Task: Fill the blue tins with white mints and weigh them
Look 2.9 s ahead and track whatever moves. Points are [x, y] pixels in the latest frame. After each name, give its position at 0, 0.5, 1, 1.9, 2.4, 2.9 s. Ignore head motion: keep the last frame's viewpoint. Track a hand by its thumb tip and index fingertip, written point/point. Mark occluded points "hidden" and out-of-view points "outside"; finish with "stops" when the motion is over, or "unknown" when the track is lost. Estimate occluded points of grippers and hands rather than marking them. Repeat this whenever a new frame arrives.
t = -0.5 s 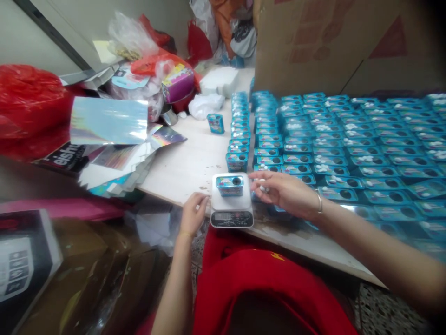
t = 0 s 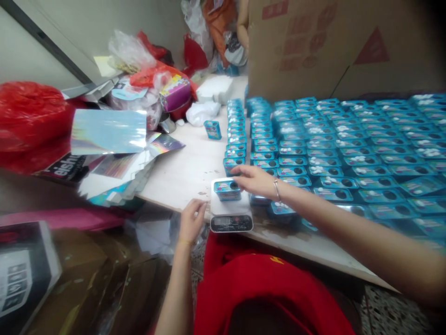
right hand: [236, 182]/[230, 177] [224, 177]/[220, 172] [258, 216]/[256, 216] [231, 182]/[229, 185] [228, 190]/[226, 186] [254, 228]/[256, 233]

